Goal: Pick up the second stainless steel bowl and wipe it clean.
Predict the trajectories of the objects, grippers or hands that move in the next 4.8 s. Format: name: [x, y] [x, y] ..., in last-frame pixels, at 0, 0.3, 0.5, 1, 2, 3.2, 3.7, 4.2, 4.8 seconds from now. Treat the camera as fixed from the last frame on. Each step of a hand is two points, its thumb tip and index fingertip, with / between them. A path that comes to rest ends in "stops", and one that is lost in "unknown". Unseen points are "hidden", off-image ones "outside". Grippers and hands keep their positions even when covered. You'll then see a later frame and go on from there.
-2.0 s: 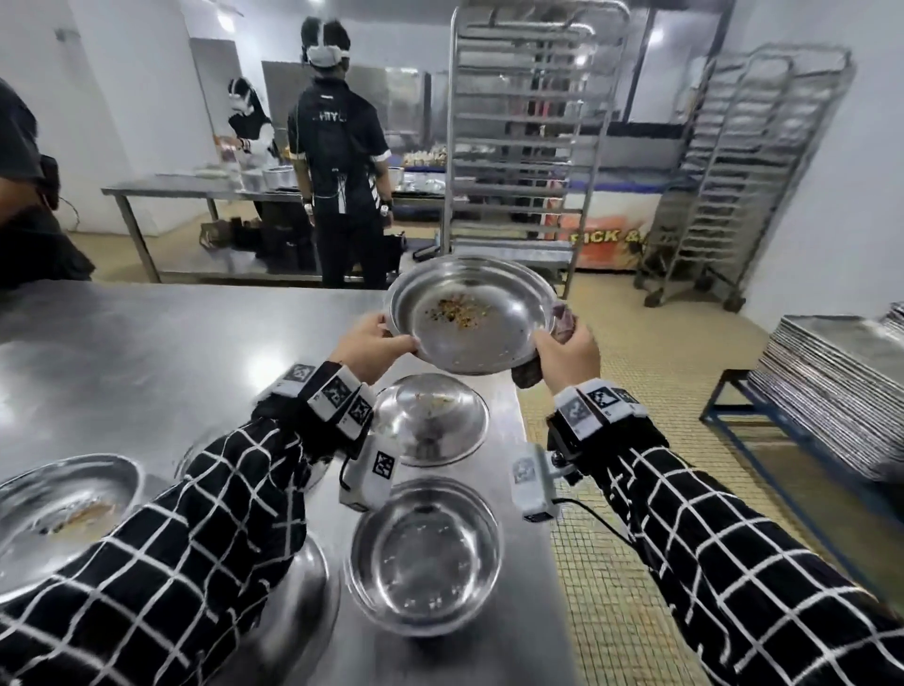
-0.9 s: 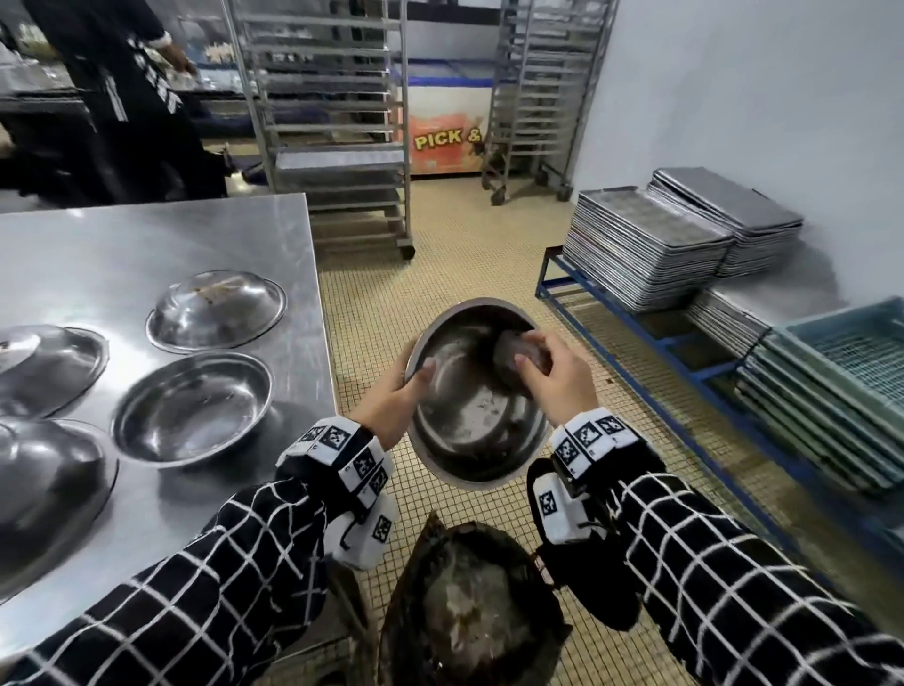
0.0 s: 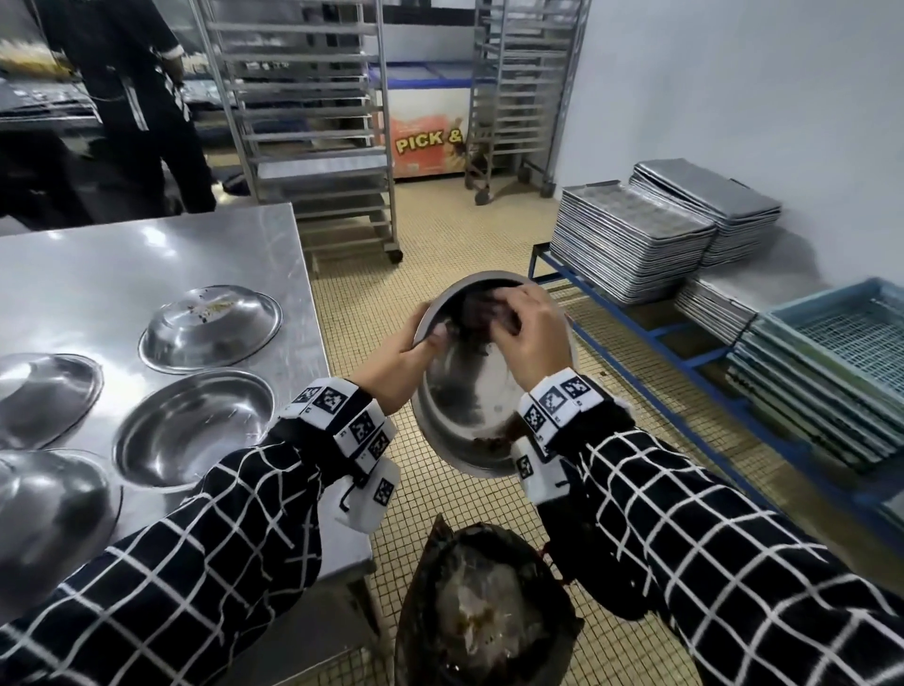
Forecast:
stainless steel bowl: [483, 373] [461, 358] [451, 352] [470, 327] [483, 306] [452, 285] [475, 291] [463, 310] [469, 312]
gray-brown cloth: [484, 315] [450, 363] [472, 385] [482, 390] [500, 383] [507, 342] [512, 314] [510, 333] [550, 304]
left hand: [450, 320]/[448, 298] [419, 308]/[423, 283] [418, 312]/[427, 285] [439, 317]/[444, 278] [445, 291]/[440, 259] [402, 270]/[396, 247] [429, 259]/[432, 234] [420, 275]/[416, 257] [434, 310]/[394, 273]
right hand: [488, 323]/[484, 296] [451, 376]/[440, 356] [469, 389]/[458, 379] [498, 380]/[483, 366] [508, 378]/[495, 367] [518, 335]/[508, 314] [492, 349]/[486, 327] [495, 365]/[491, 333] [531, 306]/[532, 314]

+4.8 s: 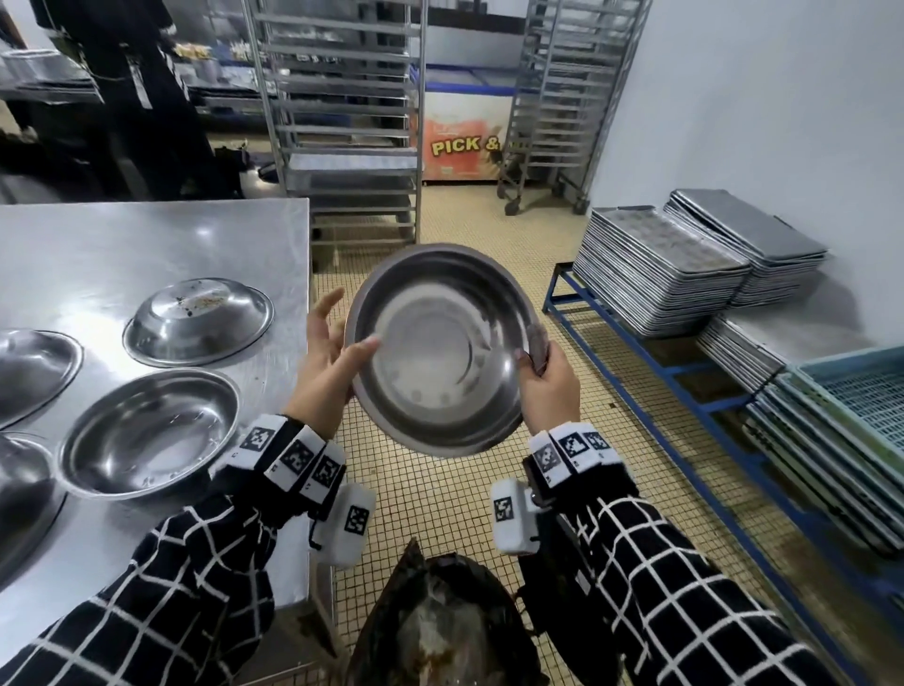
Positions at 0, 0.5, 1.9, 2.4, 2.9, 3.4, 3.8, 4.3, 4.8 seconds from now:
stainless steel bowl: [442, 349] [396, 333] [416, 348] [410, 330] [399, 356] [400, 345] [419, 380] [425, 349] [370, 361]
gray-brown cloth: [537, 348] [505, 370] [519, 328] [507, 378] [379, 426] [389, 408] [499, 327] [518, 374] [490, 398]
left hand: [395, 348]/[363, 299] [351, 337]/[346, 333] [335, 307]/[368, 318] [366, 357]/[343, 331] [332, 337]/[326, 324] [333, 324]/[341, 305] [347, 346]/[374, 347] [382, 380]/[363, 339] [320, 376]/[317, 352]
right hand: [515, 348]/[517, 355] [513, 360]/[503, 358] [500, 326]/[502, 324] [501, 366]/[490, 371] [377, 447]/[372, 468] [391, 440]/[376, 408] [478, 355]/[492, 316] [499, 370]/[494, 371] [485, 385]/[474, 378]

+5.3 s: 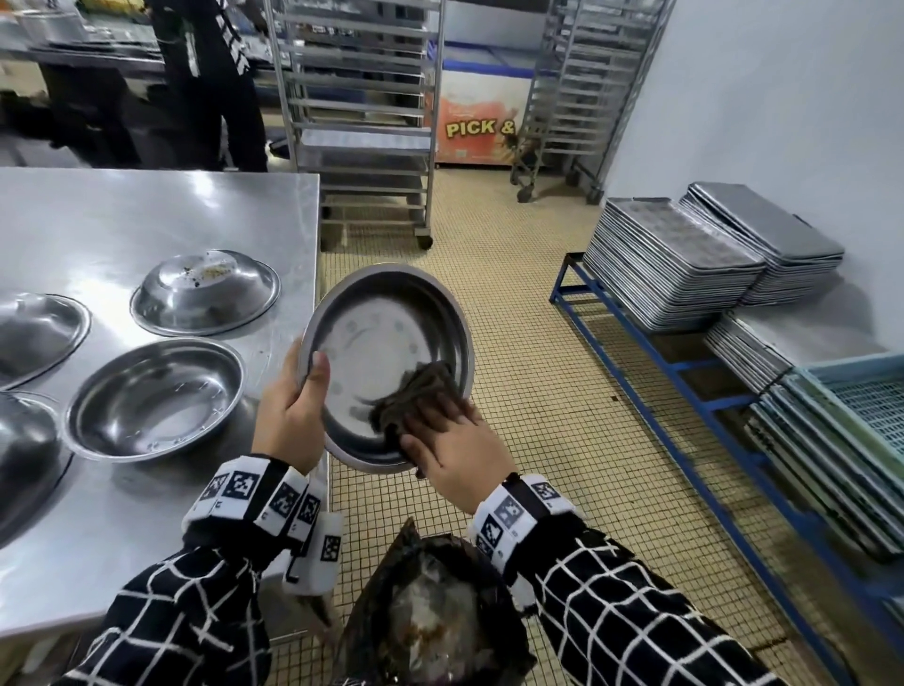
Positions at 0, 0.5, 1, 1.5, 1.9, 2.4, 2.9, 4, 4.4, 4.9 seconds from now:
stainless steel bowl: [386, 368] [393, 356] [418, 359] [399, 306] [394, 334] [393, 343] [417, 388] [439, 347] [441, 356] [453, 352]
gray-brown cloth: [417, 400] [453, 344] [515, 330] [494, 369] [368, 389] [377, 402] [480, 326] [530, 347] [537, 338] [551, 330]
left hand: [321, 349]/[332, 329] [322, 329]/[345, 329] [367, 347]/[357, 322] [355, 349]/[332, 311] [317, 309]/[325, 301] [326, 306]/[336, 294] [343, 329]/[374, 343] [378, 335]/[389, 342] [367, 325]/[390, 323] [377, 316]/[397, 314]
right hand: [404, 436]/[398, 409] [437, 384]/[447, 337] [498, 334]/[495, 337] [503, 347]/[492, 348] [372, 423]/[360, 397] [382, 428]/[369, 420] [482, 321]/[470, 315] [525, 343]/[521, 338] [532, 334]/[525, 330] [545, 322]/[540, 316]

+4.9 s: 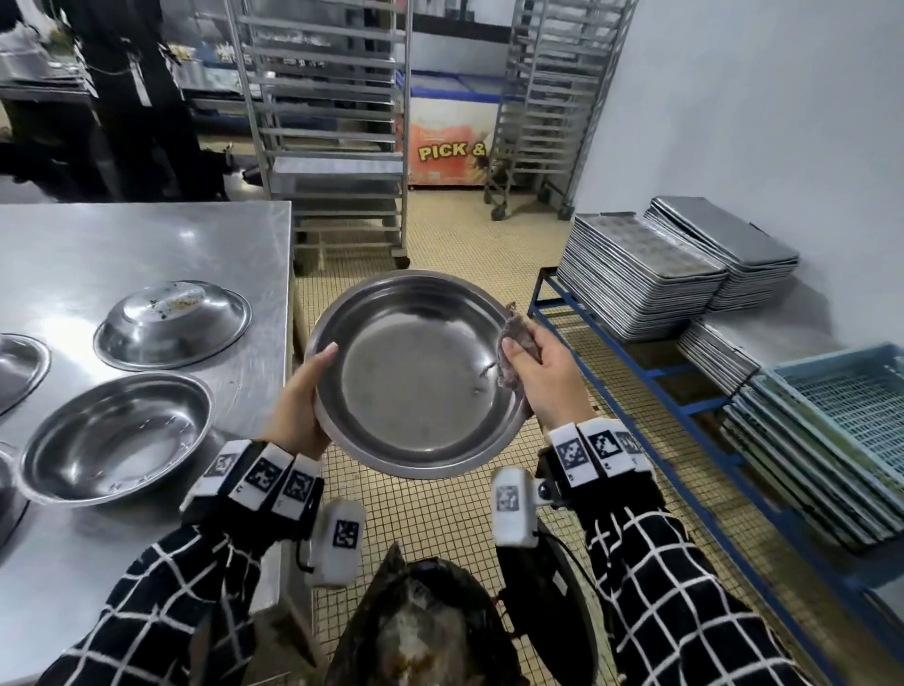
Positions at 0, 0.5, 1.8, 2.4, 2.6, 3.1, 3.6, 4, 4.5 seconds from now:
stainless steel bowl: [420, 373] [414, 353] [417, 320] [375, 329] [379, 337] [424, 403] [403, 365] [421, 377] [399, 365]
gray-brown cloth: [514, 347] [515, 349] [508, 348] [488, 382] [428, 380] [495, 347] [491, 334] [421, 316] [403, 356]
left hand: [340, 342]/[363, 338] [325, 330]/[358, 328] [367, 354]/[367, 348] [313, 311]/[302, 299] [316, 315]/[317, 313] [363, 346]/[365, 376] [324, 334]/[349, 344] [347, 338]/[371, 343] [331, 341]/[356, 346]
right hand: [508, 339]/[502, 334] [512, 336]/[508, 331] [509, 331]/[508, 328] [489, 381]/[479, 358] [437, 415]/[429, 377] [491, 347]/[479, 352] [487, 362]/[492, 325] [414, 355]/[422, 302] [392, 411]/[400, 351]

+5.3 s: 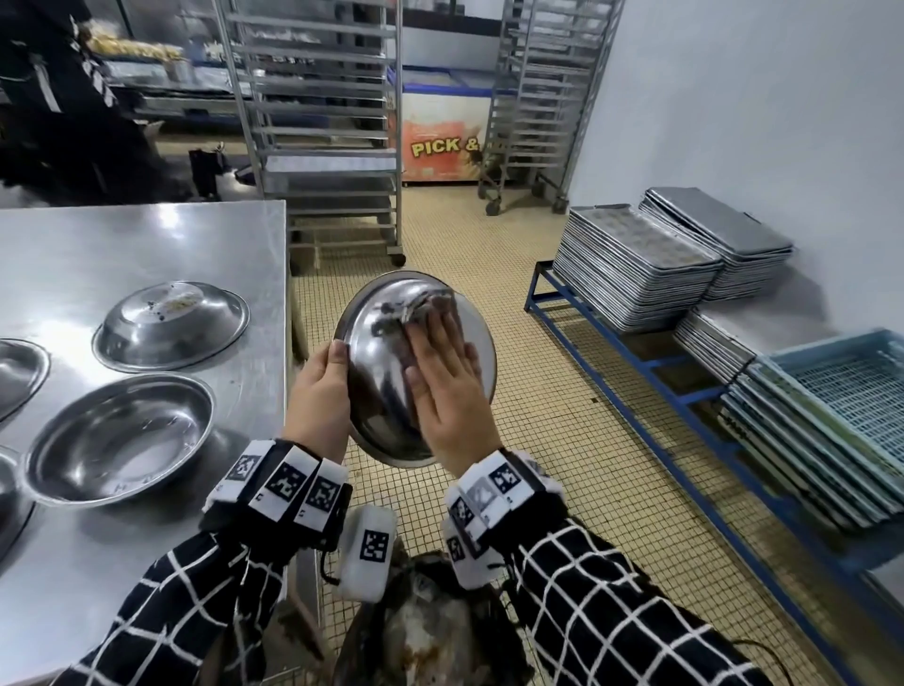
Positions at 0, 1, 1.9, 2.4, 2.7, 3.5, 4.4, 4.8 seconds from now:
stainless steel bowl: [415, 368] [403, 404] [428, 433] [409, 403] [422, 386] [427, 391] [430, 419] [426, 393]
gray-brown cloth: [428, 317] [473, 337] [492, 362] [437, 333] [494, 316] hidden [461, 331] [473, 347]
left hand: [344, 336]/[367, 346] [362, 360]/[375, 381] [364, 392]/[371, 381] [378, 356]/[391, 373] [364, 347]/[374, 375] [345, 355]/[360, 367] [387, 347]/[395, 379] [380, 350]/[396, 373]
right hand: [414, 369]/[418, 316] [464, 369]/[459, 345] [478, 358]/[472, 365] [412, 377]/[411, 343] [495, 343]/[487, 324] [519, 364]/[500, 366] [446, 376]/[449, 341] [447, 400]/[459, 350]

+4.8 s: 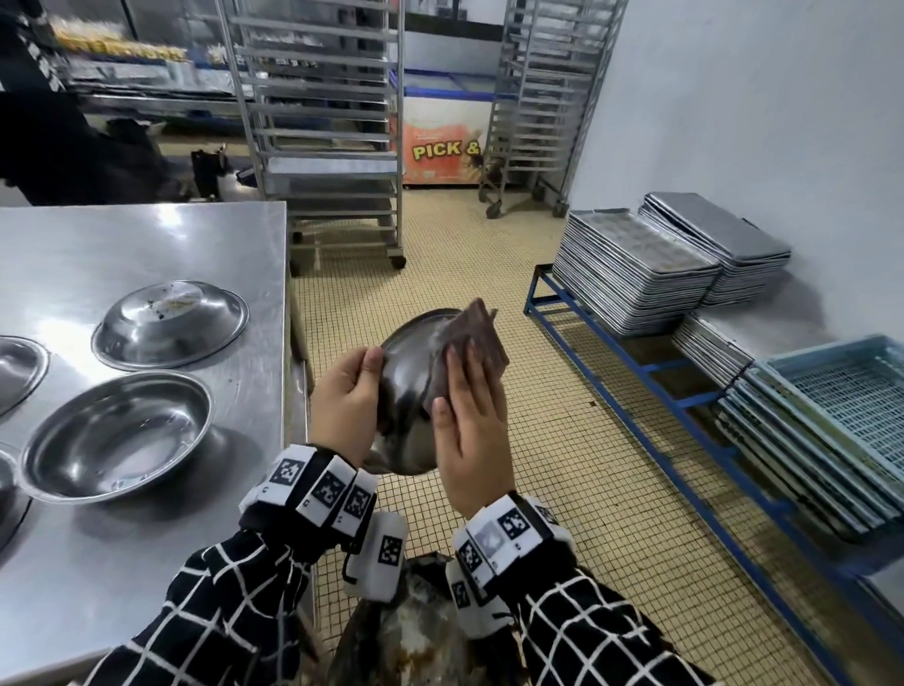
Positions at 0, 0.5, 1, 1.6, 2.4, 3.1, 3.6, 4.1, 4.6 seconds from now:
stainless steel bowl: [421, 392] [425, 393] [435, 436] [415, 413] [424, 380] [211, 436] outside outside [20, 283]
gray-brown cloth: [468, 347] [515, 352] [483, 356] [470, 330] [498, 409] [333, 472] [55, 416] [70, 295] hidden
left hand: [376, 348]/[391, 372] [345, 345]/[368, 356] [386, 377]/[402, 380] [369, 358]/[388, 379] [339, 351]/[363, 378] [53, 468]/[67, 424] outside outside outside
right hand: [442, 399]/[454, 349] [516, 357]/[504, 349] [479, 361]/[471, 361] [453, 378]/[455, 338] [520, 360]/[486, 368] [301, 396]/[298, 418] [7, 336]/[47, 334] [48, 244]/[62, 242] [93, 272]/[100, 275]

